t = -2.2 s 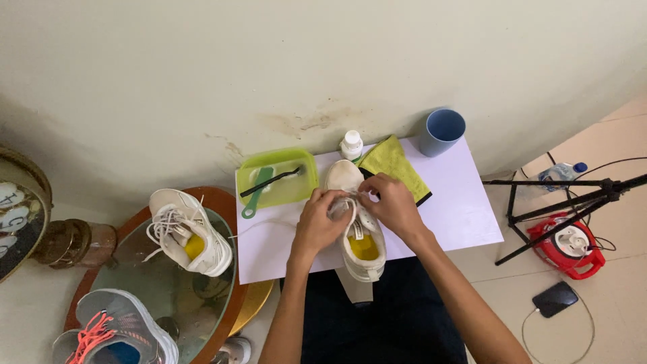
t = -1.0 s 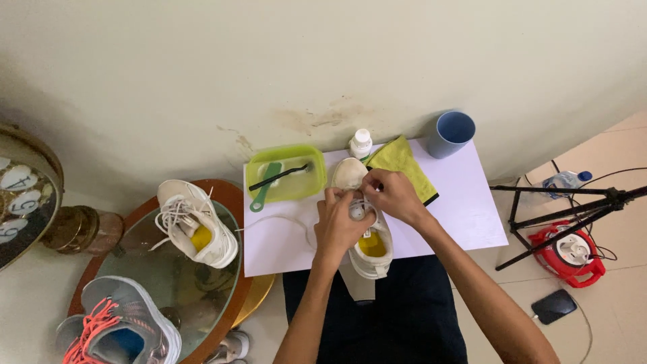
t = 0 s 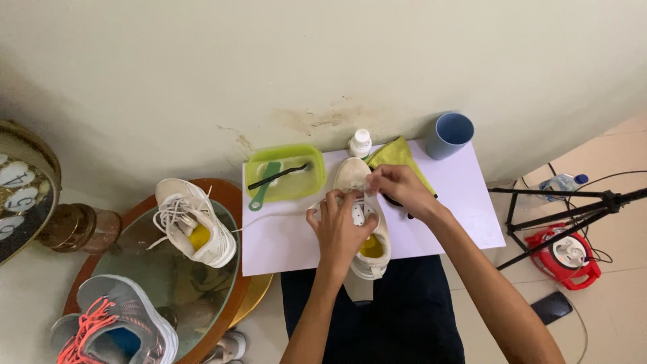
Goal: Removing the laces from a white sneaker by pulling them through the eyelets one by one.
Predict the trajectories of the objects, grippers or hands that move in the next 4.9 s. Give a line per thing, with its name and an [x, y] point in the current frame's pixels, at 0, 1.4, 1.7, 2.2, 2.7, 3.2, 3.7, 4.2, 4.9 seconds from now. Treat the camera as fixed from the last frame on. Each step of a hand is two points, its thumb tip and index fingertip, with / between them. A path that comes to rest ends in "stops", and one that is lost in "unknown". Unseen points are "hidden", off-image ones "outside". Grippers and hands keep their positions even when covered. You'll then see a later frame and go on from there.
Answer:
white shoelace: [368, 190] [395, 192] [386, 184] [378, 198] [380, 206] [369, 209] [361, 201] [362, 205] [362, 199]
left hand: [373, 217]/[361, 197] [374, 218]/[360, 197] [374, 218]/[360, 197] [375, 217]/[361, 197] [373, 217]/[364, 198] [359, 205]/[349, 189] [361, 212]/[349, 193] [360, 213]/[348, 199] [363, 211]/[346, 193]
right hand: [369, 182]/[366, 187] [403, 194]/[391, 190] [393, 173]/[385, 177] [371, 200]/[372, 176] [394, 206]/[377, 191] [358, 192]/[359, 190] [360, 185]/[360, 181] [358, 175]/[359, 170] [358, 174]/[359, 170]

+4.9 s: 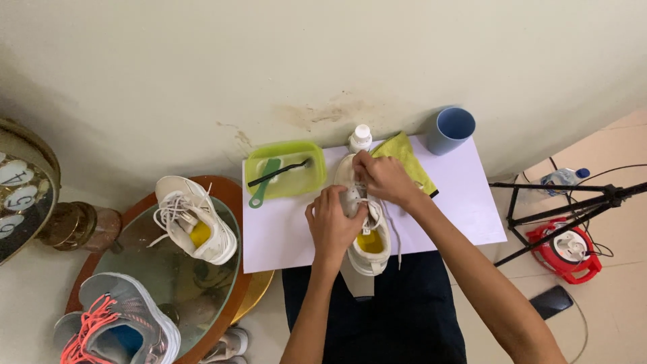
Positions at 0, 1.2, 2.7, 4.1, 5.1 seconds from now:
white shoelace: [363, 196] [359, 195] [360, 195] [359, 176] [358, 178]
right hand: [358, 171]/[360, 167] [359, 184]/[358, 182] [361, 183]/[360, 183] [359, 159]/[358, 154] [352, 188]/[354, 182]

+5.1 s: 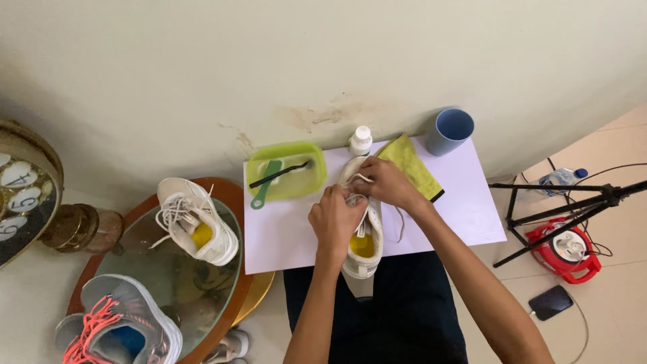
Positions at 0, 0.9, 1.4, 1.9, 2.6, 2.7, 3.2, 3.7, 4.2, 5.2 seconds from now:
white shoelace: [359, 180] [356, 176] [353, 176] [350, 172] [351, 172] [349, 172] [350, 163] [358, 165] [360, 178] [370, 183]
left hand: [360, 203]/[347, 202] [360, 202]/[347, 202] [360, 202]/[347, 202] [354, 198]/[348, 200] [347, 197]/[348, 200] [348, 198]/[349, 200] [349, 199]/[348, 200] [351, 199]/[348, 198] [357, 199]/[355, 187] [373, 208]/[364, 206]
right hand: [353, 190]/[355, 183] [355, 173]/[355, 170] [353, 169]/[360, 172] [353, 175]/[357, 175] [348, 190]/[356, 185] [350, 190]/[360, 186] [349, 173]/[359, 178] [393, 188]/[398, 162] [376, 193]/[381, 193] [381, 180]/[381, 186]

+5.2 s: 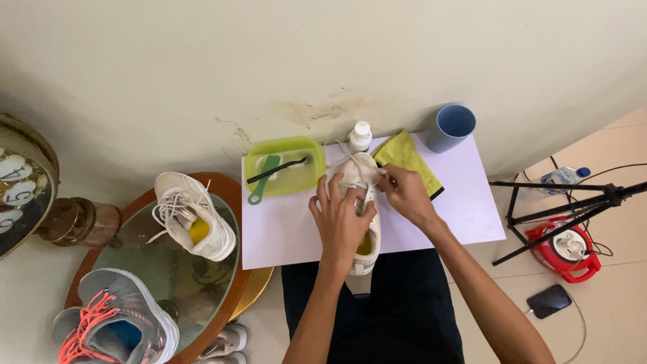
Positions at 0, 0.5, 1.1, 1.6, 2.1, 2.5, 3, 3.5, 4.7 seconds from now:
white shoelace: [368, 179] [374, 184] [376, 184] [380, 178] [381, 176] [379, 180] [379, 169] [383, 159] [368, 178]
left hand: [371, 204]/[362, 202] [370, 206]/[361, 203] [370, 206]/[361, 203] [371, 206]/[362, 203] [371, 205]/[354, 178] stops
right hand: [379, 176]/[379, 182] [374, 190]/[376, 186] [371, 193]/[371, 179] [387, 166]/[385, 170] [387, 171]/[383, 170] [371, 186]/[373, 180] [374, 176]/[376, 181] [394, 163]/[384, 170] [368, 179]/[371, 179]

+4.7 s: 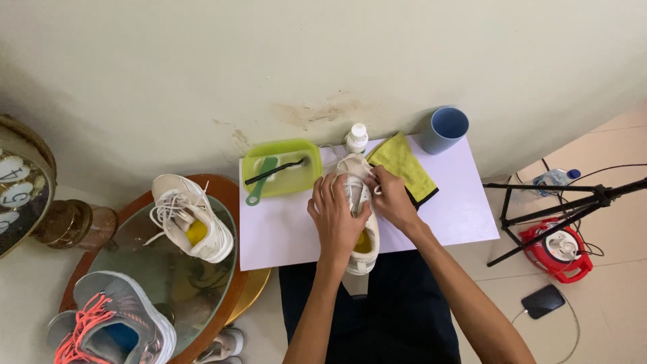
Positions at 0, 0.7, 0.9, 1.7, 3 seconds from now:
white shoelace: [366, 178] [365, 175] [372, 162] [378, 166] [352, 154]
right hand: [366, 179]/[369, 180] [365, 186]/[368, 179] [384, 167]/[377, 173] [388, 163]/[382, 168] [365, 164]/[367, 158]

